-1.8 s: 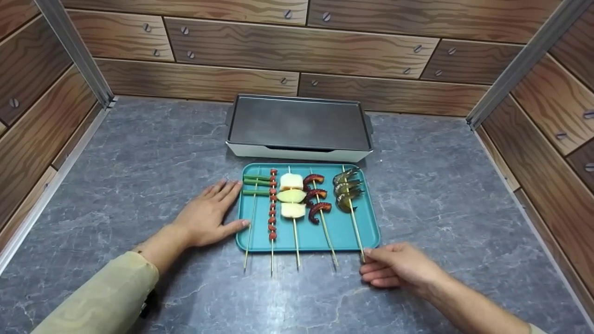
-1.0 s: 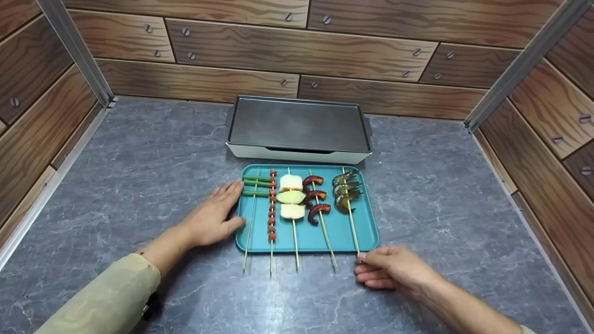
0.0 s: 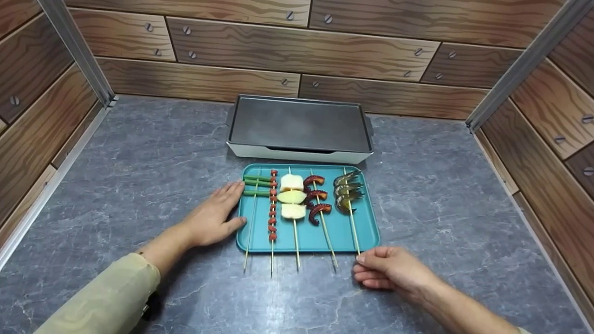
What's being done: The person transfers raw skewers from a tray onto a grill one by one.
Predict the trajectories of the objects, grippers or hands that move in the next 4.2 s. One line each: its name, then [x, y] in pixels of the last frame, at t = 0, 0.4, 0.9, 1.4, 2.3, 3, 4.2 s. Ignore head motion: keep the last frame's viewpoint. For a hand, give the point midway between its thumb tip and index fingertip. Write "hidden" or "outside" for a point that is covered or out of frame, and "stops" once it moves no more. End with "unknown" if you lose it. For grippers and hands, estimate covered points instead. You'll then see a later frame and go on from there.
shrimp skewer: [348, 198] [348, 198] [348, 198] [346, 197] [348, 188] [360, 163] [367, 114]
right hand: [362, 262] [362, 260] [363, 259] [363, 258] [367, 256] [375, 238] [376, 184]

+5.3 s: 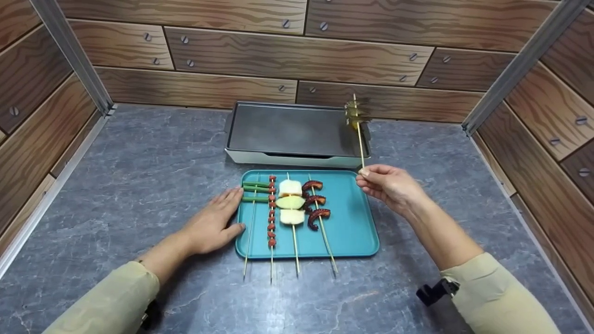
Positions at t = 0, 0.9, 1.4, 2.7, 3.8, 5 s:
shrimp skewer: [356, 120] [350, 127] [350, 131] stops
right hand: [366, 177] [360, 180] [360, 182] [359, 180] [360, 179] [365, 219]

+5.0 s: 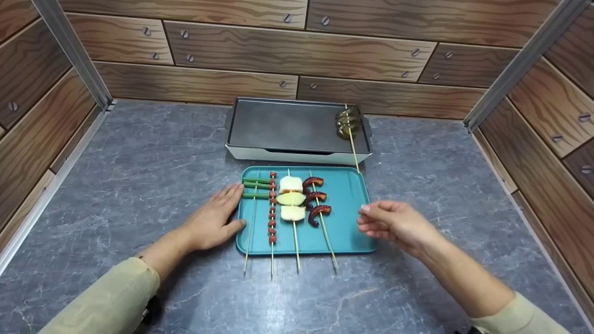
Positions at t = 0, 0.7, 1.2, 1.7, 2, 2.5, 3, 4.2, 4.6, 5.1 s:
right hand: [366, 215] [358, 249] [354, 261] [349, 265] [346, 265] [341, 264] [336, 263] stops

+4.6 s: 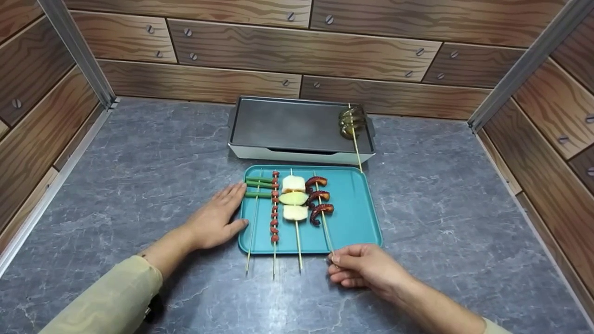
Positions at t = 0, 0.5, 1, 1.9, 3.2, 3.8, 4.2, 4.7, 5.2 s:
red octopus tentacle skewer: [322, 208] [322, 208] [322, 207] [324, 203] [329, 173] [329, 149] [330, 136] [332, 125] [333, 118]
right hand: [336, 261] [337, 260] [337, 258] [339, 257] [344, 234] [341, 210] [341, 197] [340, 182] [339, 170]

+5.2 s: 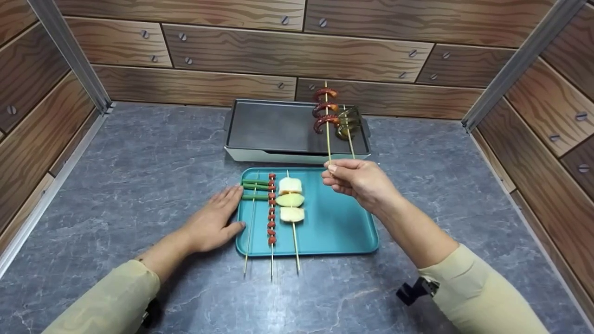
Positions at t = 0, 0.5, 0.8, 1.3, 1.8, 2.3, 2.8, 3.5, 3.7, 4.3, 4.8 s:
red octopus tentacle skewer: [328, 120] [327, 118] [325, 118] [323, 119] [323, 122] [322, 124] [320, 127] stops

